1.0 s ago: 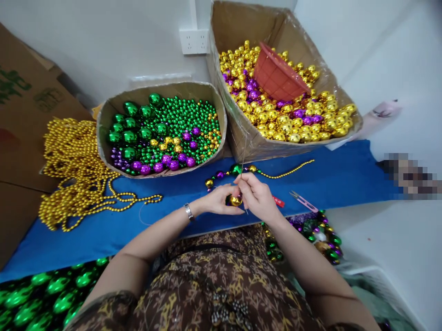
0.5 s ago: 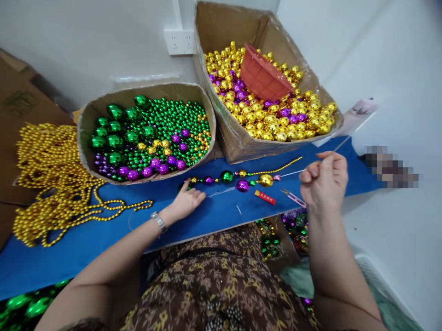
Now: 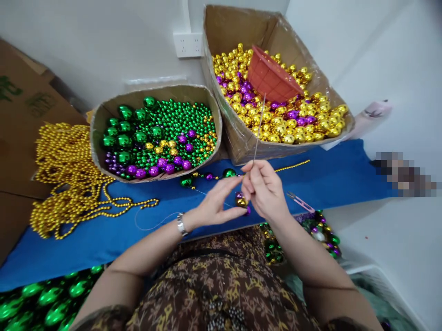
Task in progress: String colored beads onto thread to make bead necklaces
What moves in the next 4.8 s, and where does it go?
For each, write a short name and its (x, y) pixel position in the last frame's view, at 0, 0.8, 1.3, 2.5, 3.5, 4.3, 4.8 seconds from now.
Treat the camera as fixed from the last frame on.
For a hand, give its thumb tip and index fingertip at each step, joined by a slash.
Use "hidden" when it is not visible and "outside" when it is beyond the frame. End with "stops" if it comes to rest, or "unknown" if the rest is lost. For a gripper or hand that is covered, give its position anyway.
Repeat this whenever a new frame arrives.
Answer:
long beading needle: (260, 131) (224, 166) (211, 179) (207, 185) (209, 188) (208, 184) (218, 174)
multicolored bead necklace strand: (218, 177) (206, 173) stops
large green bead: hidden hidden (141, 150) (179, 170) (192, 178) (209, 186) (225, 180)
medium gold bead: (242, 202) (192, 187) stops
medium purple bead: (247, 211) (175, 190) stops
left hand: (243, 214)/(244, 183) (166, 166)/(163, 160) (139, 148)/(137, 140) (172, 167)/(179, 158) (190, 179)/(192, 167) (190, 169)/(198, 162) (202, 151)/(206, 152)
right hand: (254, 168)/(244, 172) (288, 169)/(283, 168) (225, 196)/(219, 195) (225, 199)/(217, 197) (224, 195)/(217, 194) (226, 196)/(220, 194) (235, 190)/(229, 189)

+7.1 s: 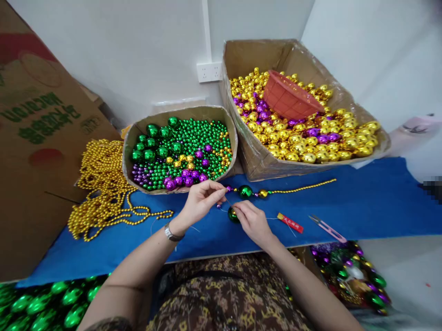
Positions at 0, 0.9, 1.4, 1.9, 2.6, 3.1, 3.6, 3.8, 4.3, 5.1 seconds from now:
long beading needle: (227, 204) (247, 203) (268, 174) (376, 170) (382, 186) (392, 191) (394, 193) (386, 192) (341, 175) (383, 173)
multicolored bead necklace strand: (228, 189) (228, 189) (228, 189) (221, 190) (220, 190) (219, 192) (218, 193) (218, 193) (217, 194) (222, 192)
large green bead: (234, 214) (233, 216) (232, 215) (218, 212) (202, 210) (214, 210) (215, 207) (217, 209) (220, 218) hidden
small gold bead: hidden (247, 203) (242, 214) (212, 213) (210, 209) (226, 211) (227, 207) (232, 208) (236, 220) (218, 217)
left hand: (225, 190)/(225, 191) (246, 216)/(246, 214) (244, 215)/(243, 214) (212, 215)/(209, 212) (212, 216)/(208, 203) (204, 212)/(206, 202) (205, 210)/(206, 210) (205, 210)/(208, 209) (208, 210)/(210, 208) (215, 213)/(217, 215)
right hand: (235, 208)/(229, 206) (251, 196)/(248, 197) (259, 194)/(254, 197) (344, 181)/(337, 187) (351, 191)/(349, 191) (366, 196)/(363, 192) (373, 199)/(368, 195) (359, 201)/(357, 196) (326, 185)/(324, 189) (346, 184)/(340, 186)

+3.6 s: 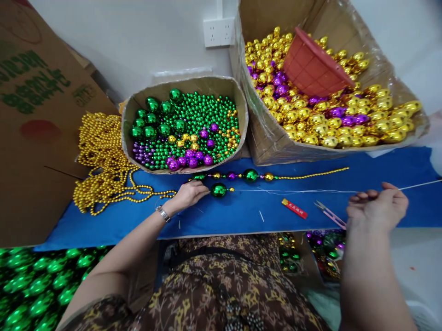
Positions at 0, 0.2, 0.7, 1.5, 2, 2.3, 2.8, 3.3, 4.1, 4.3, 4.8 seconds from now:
long beading needle: (420, 185) (410, 183) (366, 162) (425, 162) (365, 161) (284, 160) (235, 185) (235, 186) (240, 177) stops
large green bead: (219, 190) (221, 192) (224, 201) hidden hidden (197, 192) stops
small gold bead: (231, 190) (236, 191) (241, 203) (223, 199) (210, 196) stops
medium purple bead: hidden hidden hidden hidden hidden hidden (213, 164) (221, 175) (249, 186) stops
left hand: (208, 192)/(209, 192) (209, 192)/(212, 191) (212, 192)/(214, 191) (219, 196)/(220, 197) (217, 176)/(217, 173) (212, 162)/(212, 159) (211, 158)/(214, 156) (225, 175)/(224, 163) (216, 155)/(220, 152) (213, 153)/(219, 154) (220, 154)/(221, 148)
right hand: (392, 190)/(388, 185) (375, 191)/(375, 186) (344, 172)/(340, 177) (372, 173)/(363, 174) (346, 175)/(336, 174) (283, 184)/(275, 181) (251, 200)/(243, 196) (251, 200)/(244, 196) (259, 195)/(251, 193) (258, 195)/(251, 193) (255, 195)/(248, 193)

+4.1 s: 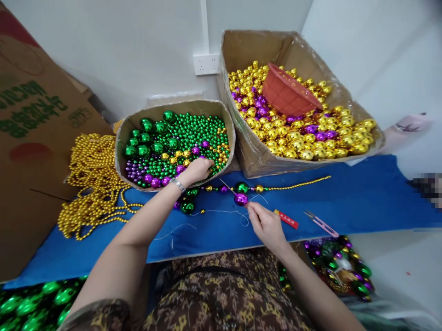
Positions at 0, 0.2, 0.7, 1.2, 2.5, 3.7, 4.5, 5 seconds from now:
small green bead: hidden hidden (211, 171) (214, 176) (228, 189) (235, 196) (237, 194) (234, 196)
medium gold bead: hidden hidden hidden hidden (213, 176) (228, 188) (230, 187) (226, 189)
left hand: (208, 170)/(212, 167) (205, 169)/(211, 169) (210, 170)/(211, 164) (213, 176)/(215, 171) (210, 170)/(212, 169) (190, 156)/(193, 158) (185, 164)/(187, 163) (146, 160)/(148, 159)
right hand: (249, 208)/(243, 206) (249, 208)/(243, 206) (246, 208)/(240, 206) (246, 208)/(240, 204) (245, 207)/(240, 204) (247, 204)/(245, 199) stops

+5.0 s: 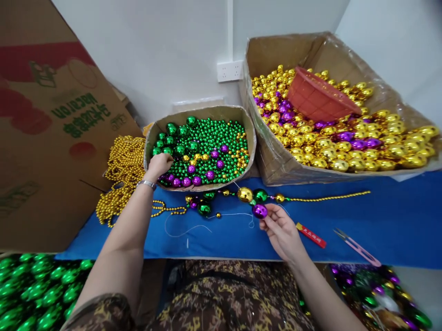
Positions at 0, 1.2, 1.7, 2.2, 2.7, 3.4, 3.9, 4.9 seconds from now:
long beading needle: (247, 197) (238, 199) (238, 200) (241, 211) (250, 200) outside (291, 199) (245, 196)
medium purple bead: (260, 211) (252, 211) (252, 211) (248, 219) hidden hidden (211, 221) (211, 221)
small green bead: (253, 203) (243, 202) (242, 203) (243, 214) hidden hidden (220, 223) (220, 223)
medium gold bead: (245, 195) (234, 195) (234, 196) (238, 209) (247, 209) (237, 217) (229, 222) (229, 222)
small purple bead: hidden (218, 180) (219, 181) (234, 203) (234, 209) (234, 215) (242, 223) (242, 223)
left hand: (169, 161)/(171, 159) (216, 178)/(218, 176) (217, 178)/(218, 177) (233, 198)/(233, 198) (248, 191)/(250, 188) (231, 214)/(231, 214) (200, 159)/(200, 158) (214, 173)/(222, 169)
right hand: (266, 215)/(266, 208) (259, 214)/(259, 208) (260, 213)/(260, 208) (251, 220)/(252, 215) (250, 206)/(244, 205) (413, 198)/(391, 197) (316, 209)/(304, 201) (262, 218)/(253, 211)

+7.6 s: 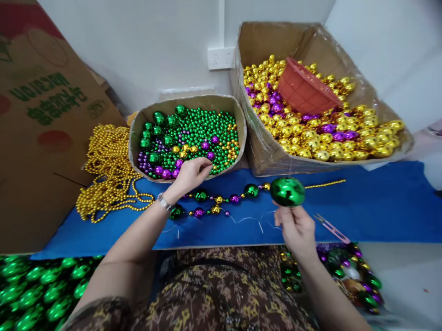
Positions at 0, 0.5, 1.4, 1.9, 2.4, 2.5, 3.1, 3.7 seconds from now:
long beading needle: (289, 179) (256, 182) (234, 189) (242, 203) (237, 190) (232, 190) (230, 189) (233, 201)
large green bead: (288, 192) (261, 194) (240, 195) (241, 210) (244, 210) (243, 211) (243, 212) (241, 214)
medium purple bead: hidden hidden hidden hidden hidden hidden (213, 174) (226, 194)
left hand: (212, 168)/(213, 168) (214, 165)/(219, 168) (223, 176)/(225, 170) (236, 196)/(235, 197) (207, 169)/(207, 163) (202, 169)/(202, 164) (216, 180)/(217, 168) (229, 198)/(229, 188)
right hand: (278, 207)/(272, 216) (264, 208)/(262, 218) (251, 208)/(245, 206) (255, 212)/(249, 208) (246, 205)/(238, 199) (246, 206)/(237, 200) (247, 205)/(240, 199) (243, 209)/(235, 204)

